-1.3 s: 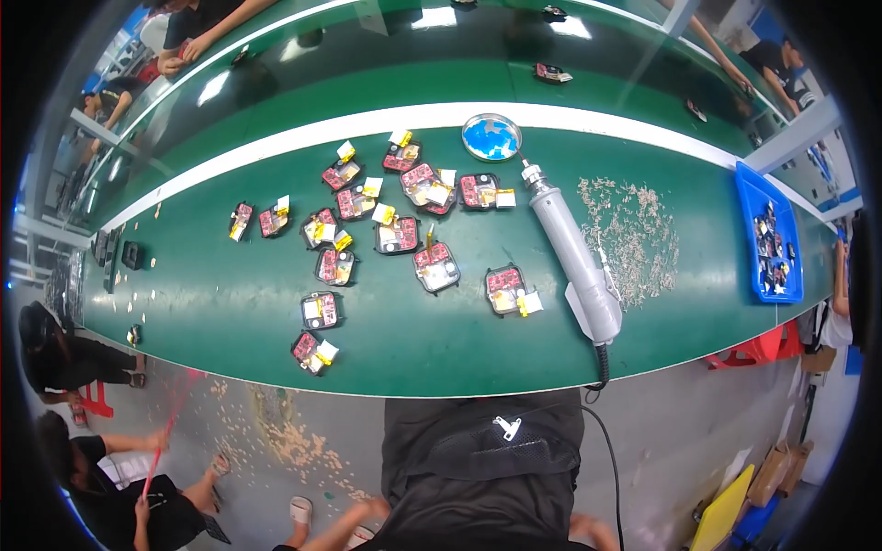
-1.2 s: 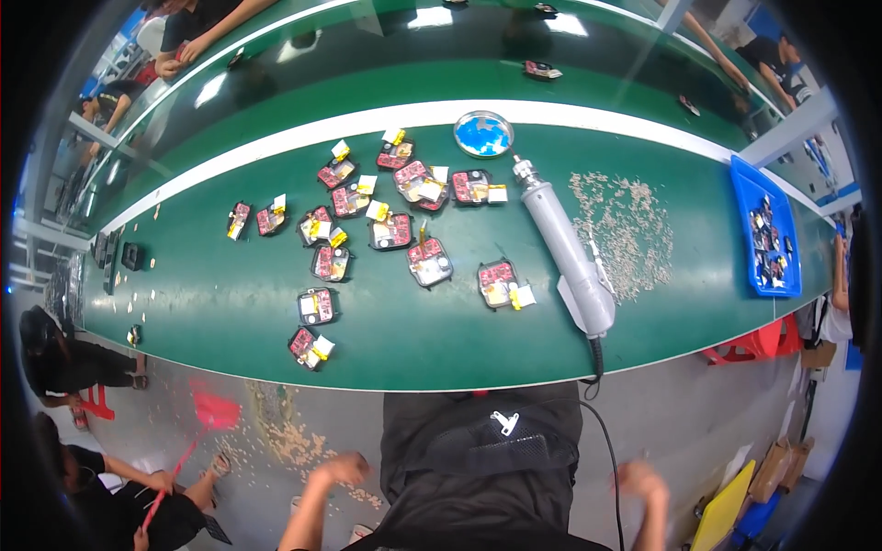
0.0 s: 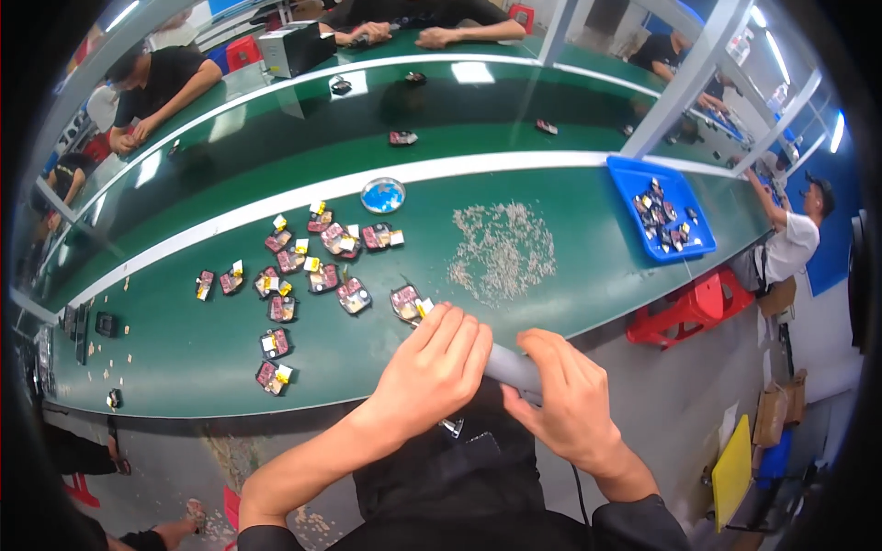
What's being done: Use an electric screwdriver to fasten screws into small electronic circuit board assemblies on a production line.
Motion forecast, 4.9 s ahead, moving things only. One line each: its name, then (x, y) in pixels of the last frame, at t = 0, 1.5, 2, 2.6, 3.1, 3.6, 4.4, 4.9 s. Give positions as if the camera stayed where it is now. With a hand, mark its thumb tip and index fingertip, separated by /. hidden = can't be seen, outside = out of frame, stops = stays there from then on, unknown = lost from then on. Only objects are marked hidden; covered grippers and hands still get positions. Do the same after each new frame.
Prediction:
grey electric screwdriver: (507, 366) (606, 349) (633, 370) (578, 303) (583, 320) (598, 328) (621, 347) (629, 354)
left hand: (466, 352)/(482, 316) (456, 328)/(466, 286) (467, 323)/(467, 282) (430, 297)/(433, 286) (426, 306)/(433, 293) (424, 302)/(426, 299) (507, 352)/(517, 356) (510, 357)/(518, 371)
right hand: (517, 377)/(521, 339) (623, 284)/(607, 267) (613, 277)/(604, 279) (606, 275)/(595, 272) (607, 276)/(598, 273) (614, 279)/(605, 276) (649, 282)/(636, 282) (652, 296)/(638, 296)

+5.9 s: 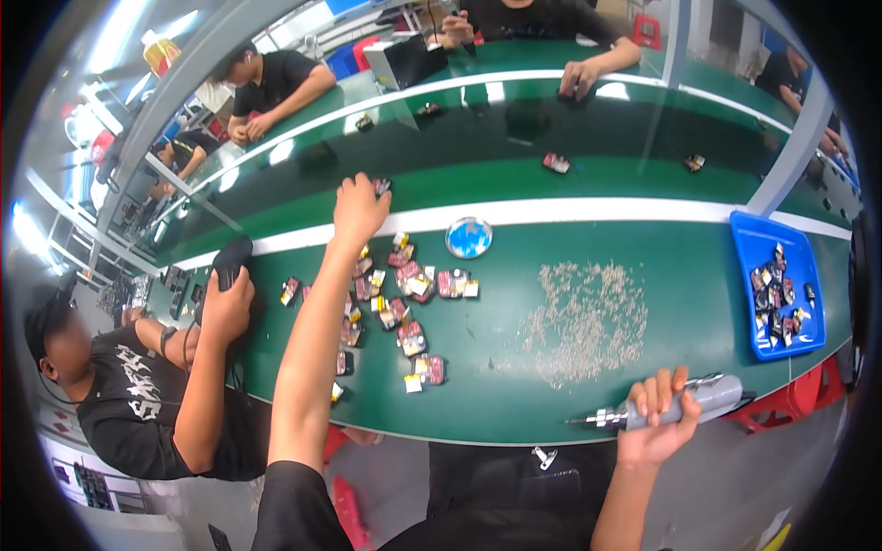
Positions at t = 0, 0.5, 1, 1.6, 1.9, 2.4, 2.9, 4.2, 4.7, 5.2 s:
grey electric screwdriver: (667, 405) (664, 406) (618, 436) (565, 458) (580, 458) (605, 413) (583, 396) (627, 401) (649, 399) (650, 399)
red circuit board in black case: (379, 187) (428, 224) (502, 419) (513, 415) (515, 415) (514, 422) (516, 423) (452, 425) (331, 377) (263, 340)
left hand: (384, 194)/(367, 183) (420, 247)/(432, 219) (486, 435)/(503, 409) (507, 443)/(509, 417) (504, 445)/(510, 416) (487, 452)/(503, 417) (498, 440)/(506, 419) (432, 434)/(441, 404) (279, 324)/(264, 305) (303, 301)/(288, 278)
right hand: (691, 390)/(683, 386) (687, 392)/(679, 390) (636, 427)/(625, 423) (562, 452)/(555, 446) (596, 449)/(589, 445) (632, 410)/(621, 398) (606, 389)/(592, 382) (655, 407)/(632, 381) (668, 384)/(659, 378) (662, 382)/(655, 378)

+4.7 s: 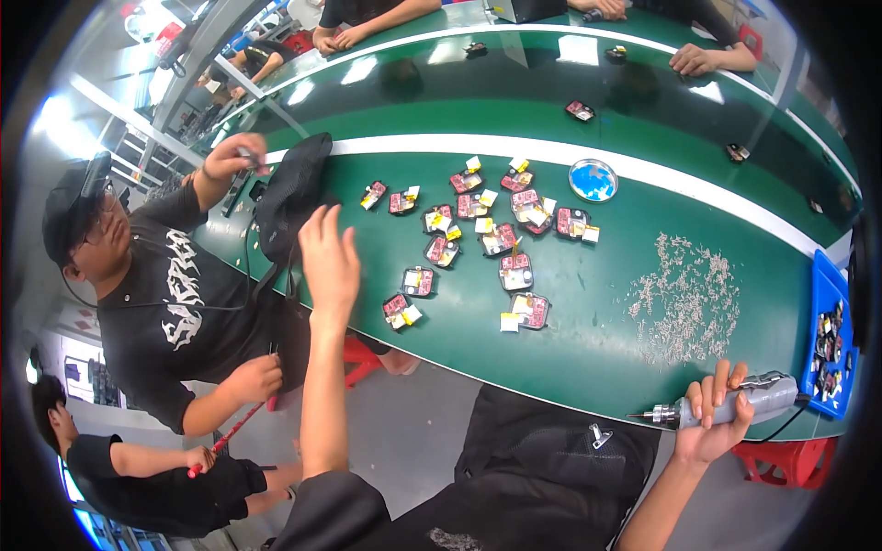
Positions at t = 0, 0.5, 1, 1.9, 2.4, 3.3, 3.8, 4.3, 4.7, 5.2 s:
red circuit board in black case: (410, 302) (327, 247) hidden hidden hidden hidden hidden hidden hidden hidden
circuit board assembly with battery: (373, 194) (381, 199) (393, 207) (407, 181) (446, 164) (761, 276) hidden hidden hidden hidden
circuit board assembly with battery: (402, 201) (402, 201) (397, 216) (410, 184) (449, 169) (745, 279) hidden hidden hidden hidden
circuit board assembly with battery: (573, 223) (573, 223) (573, 223) (573, 223) (573, 223) (573, 223) (573, 223) (573, 223) (580, 220) (613, 215)
circuit board assembly with battery: (532, 211) (532, 211) (532, 211) (532, 211) (532, 211) (532, 211) (532, 211) (544, 210) (553, 210) hidden
left hand: (351, 232)/(338, 208) (384, 212)/(372, 183) (402, 216)/(391, 181) (410, 194)/(409, 161) (450, 183)/(453, 148) (738, 289)/(773, 254) (823, 320)/(844, 296) (573, 234)/(533, 157) (580, 232)/(561, 198) (608, 210)/(606, 201)

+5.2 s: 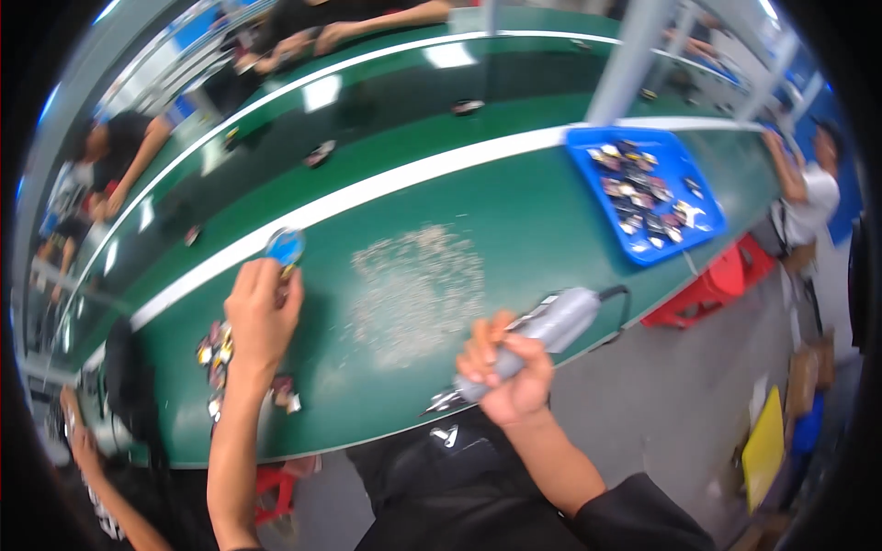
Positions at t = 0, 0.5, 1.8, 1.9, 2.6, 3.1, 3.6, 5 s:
grey electric screwdriver: (521, 349) (543, 348) (522, 353) (523, 354) (520, 354) (524, 346) (521, 346) (536, 346)
circuit board assembly with battery: (284, 391) (284, 391) (259, 348) (259, 348) (248, 328) (424, 216) hidden hidden
circuit board assembly with battery: (267, 359) (267, 359) (260, 357) (260, 357) (247, 333) (413, 222) hidden hidden
left hand: (298, 271)/(289, 266) (666, 187)/(654, 174) (277, 350)/(246, 314) (276, 349)/(247, 317) (257, 319)/(241, 312) (442, 214)/(422, 198) (650, 188)/(642, 151) (274, 174)/(266, 167)
right hand: (516, 339)/(504, 339) (538, 341)/(517, 332) (535, 327)/(532, 331) (534, 327)/(531, 330) (534, 331)/(523, 332) (510, 340)/(497, 344) (483, 349)/(471, 342) (539, 335)/(527, 339)

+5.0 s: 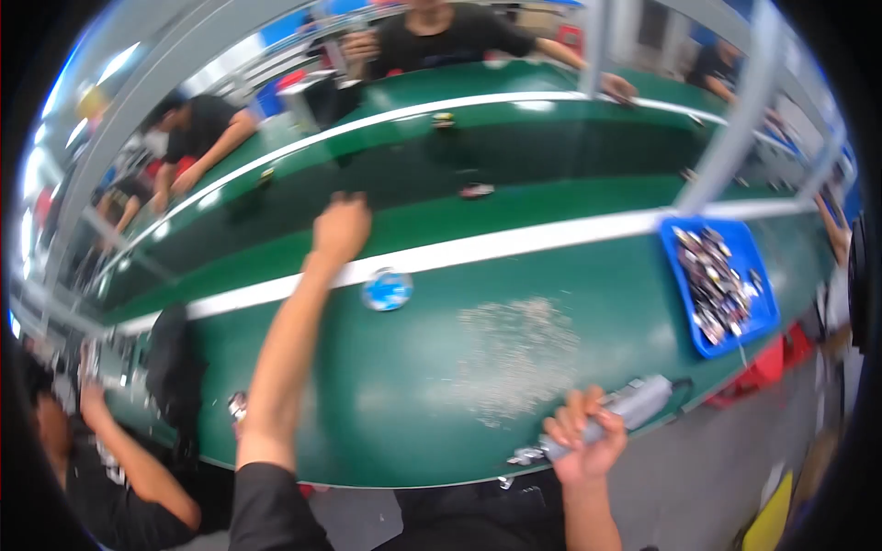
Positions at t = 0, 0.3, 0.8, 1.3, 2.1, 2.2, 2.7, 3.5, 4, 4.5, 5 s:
grey electric screwdriver: (604, 422) (599, 424) (600, 426) (592, 423) (600, 417) (600, 417) (602, 416) (584, 425) (589, 425) stops
circuit board assembly with battery: (262, 455) (262, 455) (262, 455) (262, 455) (217, 439) (219, 440) (224, 438) (304, 399) (361, 390) stops
circuit board assembly with battery: (263, 435) (263, 435) (263, 435) (263, 435) (263, 435) (263, 435) (263, 435) (300, 382) (374, 360) stops
left hand: (362, 208)/(354, 198) (637, 260)/(633, 248) (622, 349)/(636, 308) (251, 442)/(221, 433) (258, 441)/(231, 424) (259, 441)/(232, 425) (261, 439)/(234, 425) (316, 414)/(318, 379) (413, 388)/(418, 377) (413, 373)/(412, 364) (410, 377)/(420, 365)
right hand: (608, 412)/(598, 414) (586, 420)/(576, 420) (603, 415)/(595, 411) (613, 401)/(611, 399) (613, 391)/(613, 389) (614, 391)/(615, 389) (616, 391)/(614, 389) (601, 407)/(591, 407) stops

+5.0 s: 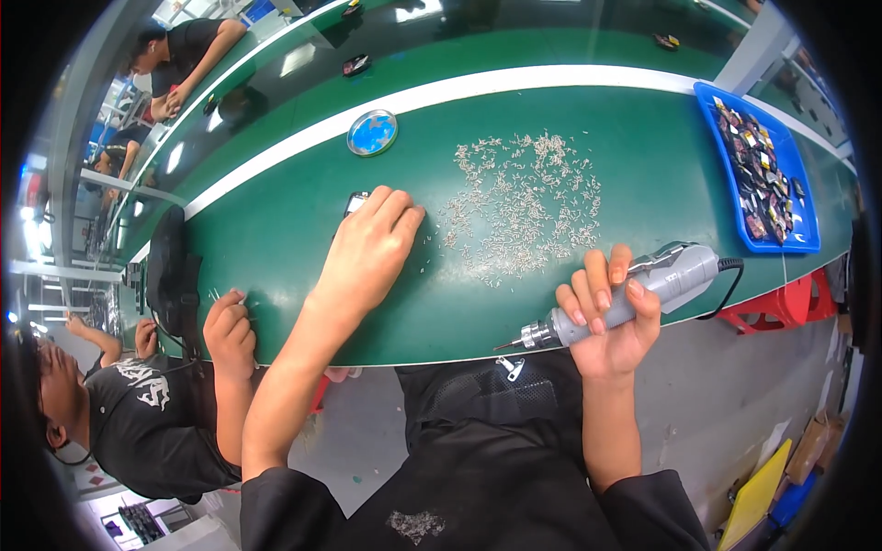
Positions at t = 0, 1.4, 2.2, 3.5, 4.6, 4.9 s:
grey electric screwdriver: (627, 298) (600, 367) (638, 322) (569, 358) (530, 384) (550, 340)
red circuit board in black case: hidden hidden hidden (420, 354) (461, 347) (465, 352)
left hand: (404, 228)/(415, 213) (458, 381)/(465, 379) (379, 255)/(384, 227) (421, 371)/(417, 338) (441, 372)/(438, 344) (437, 379)/(439, 342)
right hand: (638, 285)/(623, 282) (673, 352)/(654, 342) (675, 298)/(658, 296) (595, 340)/(581, 342) (524, 388)/(513, 382) (590, 337)/(570, 324)

